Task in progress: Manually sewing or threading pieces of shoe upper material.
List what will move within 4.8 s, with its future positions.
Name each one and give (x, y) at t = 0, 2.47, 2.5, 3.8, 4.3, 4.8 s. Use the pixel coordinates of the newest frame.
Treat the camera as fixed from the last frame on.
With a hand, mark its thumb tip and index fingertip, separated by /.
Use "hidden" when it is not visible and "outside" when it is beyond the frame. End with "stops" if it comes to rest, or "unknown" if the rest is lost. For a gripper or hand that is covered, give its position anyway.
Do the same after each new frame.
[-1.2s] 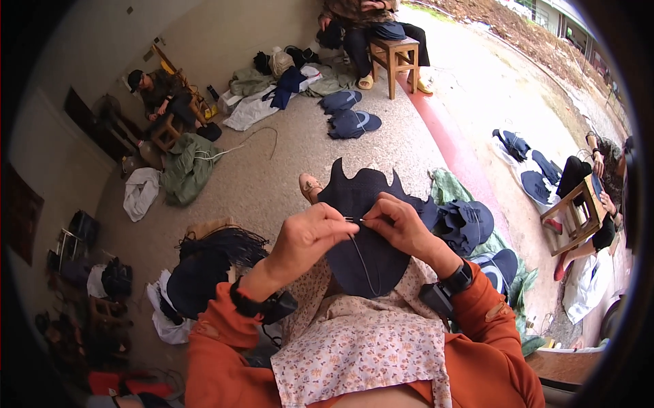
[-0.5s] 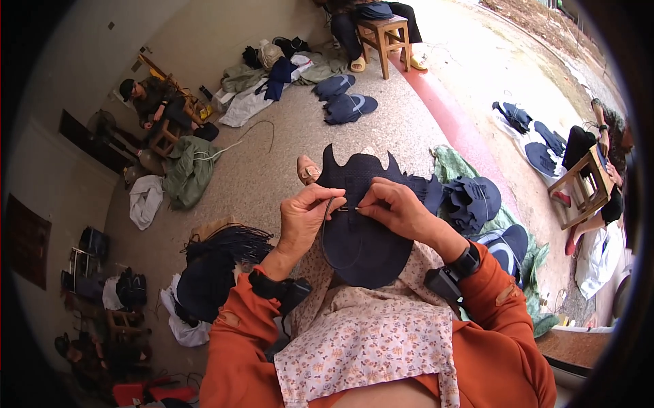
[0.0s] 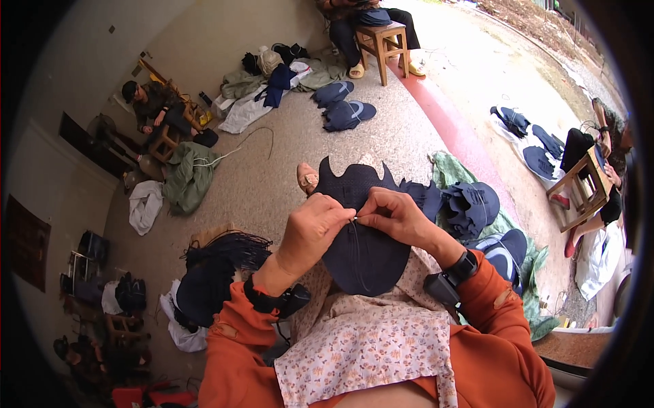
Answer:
navy fabric shoe upper: (365, 235) (367, 230) (366, 231) (388, 261) (365, 209) (360, 210)
metal lacing needle: (356, 217) (392, 172) (401, 171) (426, 230) (375, 196) (364, 215)
black shoelace: (358, 250) (381, 193) (385, 197) (429, 177) (356, 189) (358, 202)
left hand: (344, 217)/(351, 211) (329, 224)/(335, 228) (324, 223)/(329, 228) (379, 252)/(376, 160) (347, 216)/(347, 201) (347, 219)/(348, 211)
right hand: (363, 222)/(366, 219) (400, 178)/(406, 170) (405, 177)/(412, 172) (429, 231)/(424, 224) (398, 198)/(394, 193) (380, 219)/(378, 218)

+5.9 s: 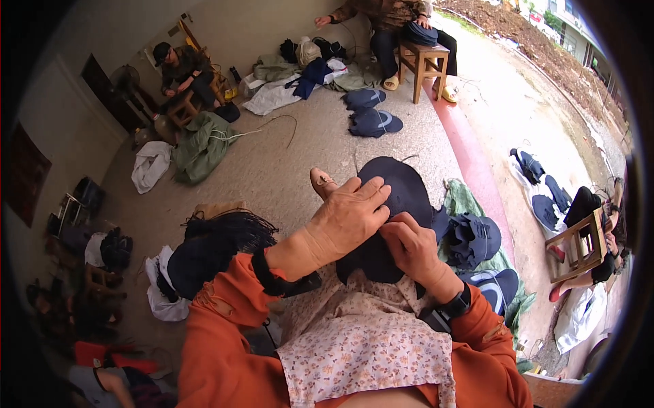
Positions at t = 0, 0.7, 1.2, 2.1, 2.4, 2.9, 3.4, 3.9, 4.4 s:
navy fabric shoe upper: (390, 209) (388, 218) (381, 220) stops
metal lacing needle: hidden (384, 232) (387, 233) (372, 226) (376, 228) (379, 227) (380, 231) (380, 231) (375, 227)
black shoelace: hidden (371, 221) (337, 222) (376, 194) (369, 216) (375, 215) (368, 220) (371, 230) (379, 202)
left hand: (376, 220)/(385, 208) (355, 218)/(358, 212) (306, 225)/(301, 219) (359, 211)/(361, 203) (365, 217)/(371, 209) (363, 221)/(369, 214) (365, 227)/(370, 222) (366, 231)/(371, 227) (354, 215)/(348, 197)
right hand: (386, 235)/(385, 229) (387, 239)/(393, 232) (387, 249)/(395, 235) (386, 237)/(388, 230) stops

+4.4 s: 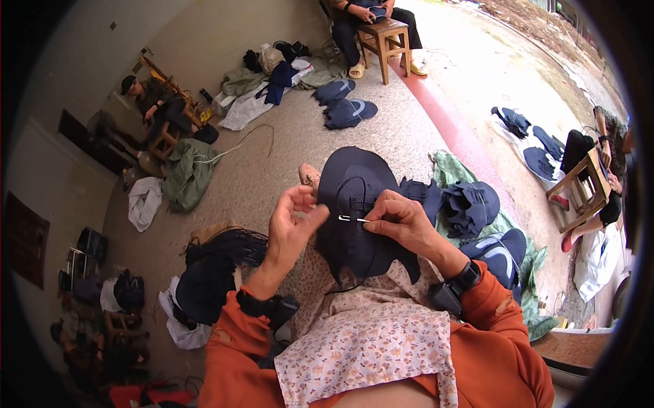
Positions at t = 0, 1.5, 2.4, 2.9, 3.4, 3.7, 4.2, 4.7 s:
navy fabric shoe upper: (360, 210) (364, 233) (376, 221) (365, 225) (368, 230) stops
metal lacing needle: (354, 219) (410, 238) (415, 215) (416, 203) (391, 184) (375, 193) (391, 198) (374, 213)
black shoelace: (353, 194) (352, 218) (332, 190) (352, 189) (358, 189) (349, 185) (364, 217) (365, 211)
left hand: (330, 212)/(322, 195) (343, 223)/(339, 214) (332, 218)/(323, 213) (332, 214)/(328, 200) (349, 220)/(346, 201) (347, 224)/(347, 210) (350, 217)/(353, 210) (351, 215)/(351, 206)
right hand: (368, 229)/(371, 226) (408, 245)/(411, 255) (414, 198)/(411, 204) (411, 220)/(412, 228) (394, 198)/(400, 198) (382, 208)/(389, 203) (414, 203)/(412, 201) (390, 216)/(390, 213)

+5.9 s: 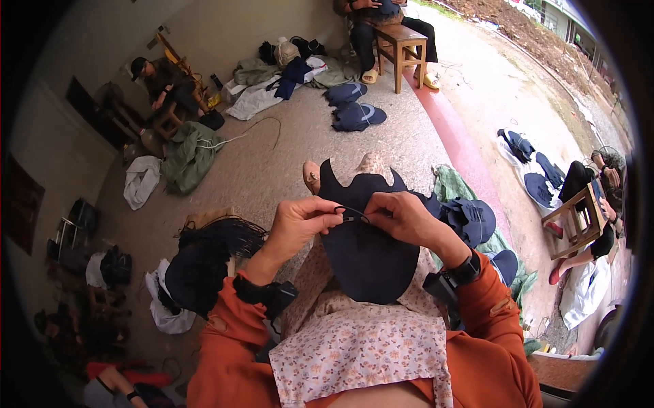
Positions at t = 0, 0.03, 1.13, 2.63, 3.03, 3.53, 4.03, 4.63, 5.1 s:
navy fabric shoe upper: (368, 235) (369, 234) (370, 236) (375, 234) (375, 231) (379, 228) (369, 194) stops
metal lacing needle: (354, 218) (354, 218) (359, 215) (381, 214) (449, 195) (408, 236) (392, 149) (371, 213) (354, 217)
black shoelace: (353, 209) (353, 209) (359, 212) (359, 217) (404, 225) (455, 200) (369, 186) (348, 181) (364, 192)
left hand: (338, 219)/(341, 210) (339, 218)/(343, 209) (346, 220)/(347, 211) (339, 197)/(338, 194) (333, 201)/(325, 190) (372, 209)/(395, 156) (345, 198)/(351, 195) (358, 225)/(358, 210) (331, 198)/(337, 180)
right hand: (370, 220)/(371, 215) (370, 220)/(371, 215) (369, 218)/(371, 218) (410, 209)/(409, 207) (449, 200)/(451, 204) (416, 243)/(417, 232) (417, 165)/(413, 155) (386, 218)/(384, 216) (373, 224)/(372, 219)

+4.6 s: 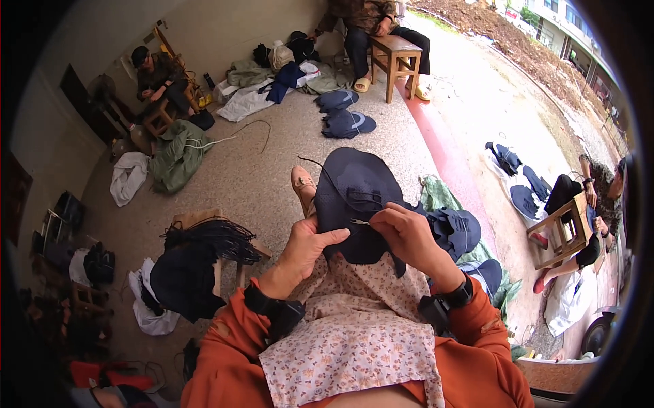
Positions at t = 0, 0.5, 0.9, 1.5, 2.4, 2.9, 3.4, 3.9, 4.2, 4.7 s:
navy fabric shoe upper: (360, 206) (359, 207) (356, 207) (356, 206) (357, 206) (357, 207) (357, 210) (358, 211) (361, 215) (362, 230)
metal lacing needle: (361, 221) (344, 225) (344, 222) (341, 225) (344, 224) (347, 224) (344, 224) (360, 227) (376, 208) (402, 176)
black shoelace: (339, 189) (354, 200) (311, 221) (339, 195) (333, 209) (334, 217) (342, 214) (346, 218) (376, 220) (370, 224)
left hand: (347, 232)/(347, 218) (322, 205)/(330, 187) (291, 230)/(289, 222) (330, 222)/(335, 219) (333, 219)/(332, 215) (338, 221)/(335, 219) (335, 237)/(333, 221) (332, 195)/(327, 213) (332, 195)/(320, 211) (350, 178)/(341, 174)
right hand: (376, 226)/(374, 224) (362, 232)/(362, 227) (364, 228)/(364, 225) (358, 230)/(360, 226) (359, 229)/(360, 225) (358, 229)/(360, 225) (361, 229)/(360, 227) (377, 234)/(379, 232) (444, 230)/(443, 231) (395, 188)/(402, 185)

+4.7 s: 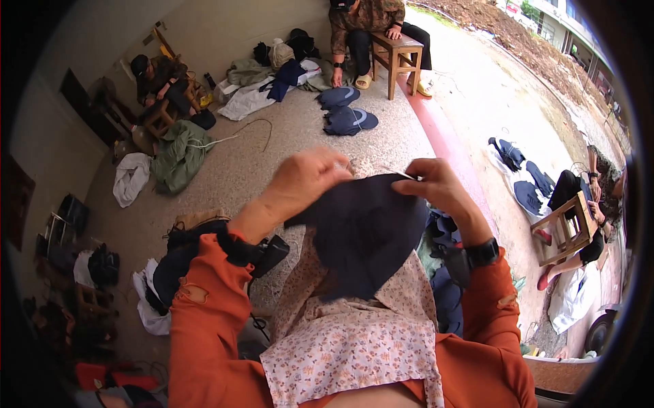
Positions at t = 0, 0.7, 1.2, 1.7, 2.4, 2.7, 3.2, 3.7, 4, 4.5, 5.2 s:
metal lacing needle: (403, 174) hidden hidden (417, 191) (396, 187) (398, 187) (371, 197) (368, 203) (366, 207) (359, 207) hidden
black shoelace: (370, 223) (362, 229) (353, 212) (358, 218) (364, 224) (367, 223) (367, 220) (367, 217) (361, 220) (355, 218) hidden
left hand: (349, 177)/(341, 173) (351, 241)/(339, 233) (343, 215)/(330, 214) (368, 241)/(341, 186) (372, 249)/(338, 185) (370, 248)/(342, 184) (366, 228)/(350, 180) (347, 216)/(315, 176) (335, 200)/(327, 181) (338, 200)/(337, 191) (343, 204)/(337, 194)
right hand: (396, 187)/(403, 183) (391, 202)/(397, 213) (410, 196)/(409, 207) (410, 202)/(411, 197) (386, 203)/(390, 210) (390, 200)/(393, 205) (376, 203)/(384, 198) (400, 194)/(399, 198) (384, 213)/(385, 210) (375, 209)/(377, 207) (357, 221)/(361, 215)

